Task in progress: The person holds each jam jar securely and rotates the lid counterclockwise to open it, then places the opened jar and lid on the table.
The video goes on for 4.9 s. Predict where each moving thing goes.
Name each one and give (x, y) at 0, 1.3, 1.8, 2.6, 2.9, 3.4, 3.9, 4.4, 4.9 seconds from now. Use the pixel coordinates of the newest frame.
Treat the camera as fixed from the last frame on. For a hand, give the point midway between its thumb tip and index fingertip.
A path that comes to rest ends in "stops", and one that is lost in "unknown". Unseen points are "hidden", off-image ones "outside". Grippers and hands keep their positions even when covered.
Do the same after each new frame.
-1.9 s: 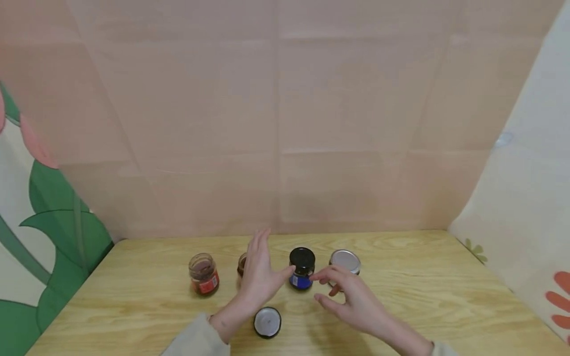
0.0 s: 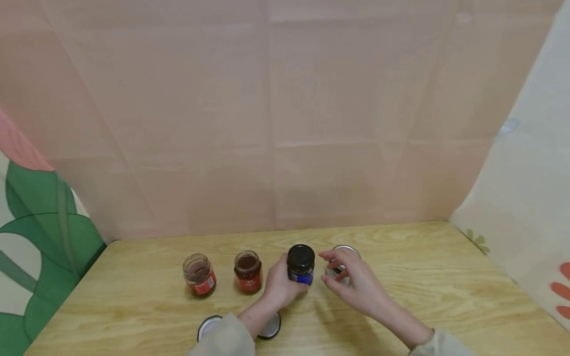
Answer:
jam jar with blue label: (300, 272) (299, 282) (299, 282) (295, 284) (298, 287) (298, 283) (298, 285) (298, 284) (298, 280)
black lid with white inside: (301, 255) (318, 268) (320, 273) (318, 275) (319, 274) (320, 275) (319, 272) (319, 272) (322, 268)
left hand: (313, 274) (315, 286) (311, 286) (310, 290) (315, 292) (312, 288) stops
right hand: (331, 267) (325, 265) (330, 272) (325, 278) (325, 270) (329, 271) (325, 271) (323, 272) (327, 267)

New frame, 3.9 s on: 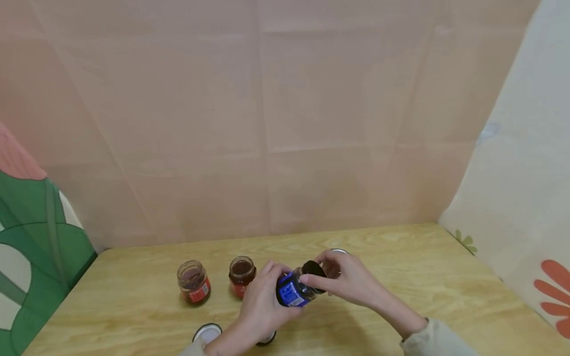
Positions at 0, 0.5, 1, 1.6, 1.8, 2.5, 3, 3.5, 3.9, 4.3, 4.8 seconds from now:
jam jar with blue label: (293, 289) (293, 288) (293, 283) (294, 277) (294, 275) stops
black lid with white inside: (313, 275) (313, 275) (316, 270) (324, 271) (326, 272) (325, 297) (326, 305) (319, 309) (316, 314) stops
left hand: (309, 291) (309, 292) (307, 288) (307, 282) stops
right hand: (319, 274) (318, 275) (321, 270) (331, 271) (330, 273) (328, 299) (330, 308) (325, 314) (322, 318) (323, 319) (320, 323)

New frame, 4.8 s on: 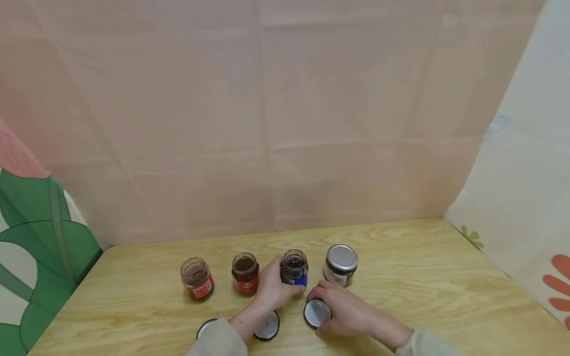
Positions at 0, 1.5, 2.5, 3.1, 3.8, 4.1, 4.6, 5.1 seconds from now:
jam jar with white label: (339, 271) (339, 271) (339, 271) (342, 271) (344, 272) (349, 272) (359, 285) (359, 290)
silver lid: (342, 257) (342, 257) (342, 257) (342, 258) (344, 260) (355, 261) (368, 277) (368, 284)
left hand: (308, 276) (318, 255) (352, 250) (350, 264) (356, 273) (362, 276) (369, 292) (370, 298)
right hand: (323, 319) (344, 300) (375, 259) (379, 261) (377, 263) (373, 258) (369, 272) (373, 281)

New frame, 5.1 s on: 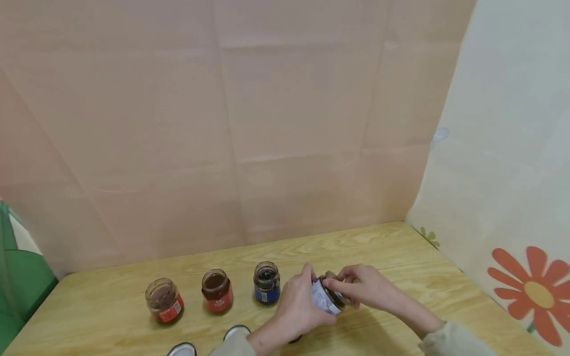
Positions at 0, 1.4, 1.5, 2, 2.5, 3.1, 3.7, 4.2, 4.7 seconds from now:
jam jar with white label: (325, 296) (321, 299) (321, 295) (316, 288) (315, 288) (313, 285) (315, 278) stops
silver lid: (336, 289) (330, 292) (331, 287) (329, 284) (328, 284) (336, 277) (347, 289) (347, 302) (342, 310)
left hand: (338, 302) (336, 304) (335, 300) (331, 294) (329, 294) (327, 289) (329, 279) stops
right hand: (341, 286) (338, 283) (338, 281) (337, 281) (338, 282) (342, 279) (353, 291) (353, 303) (346, 312)

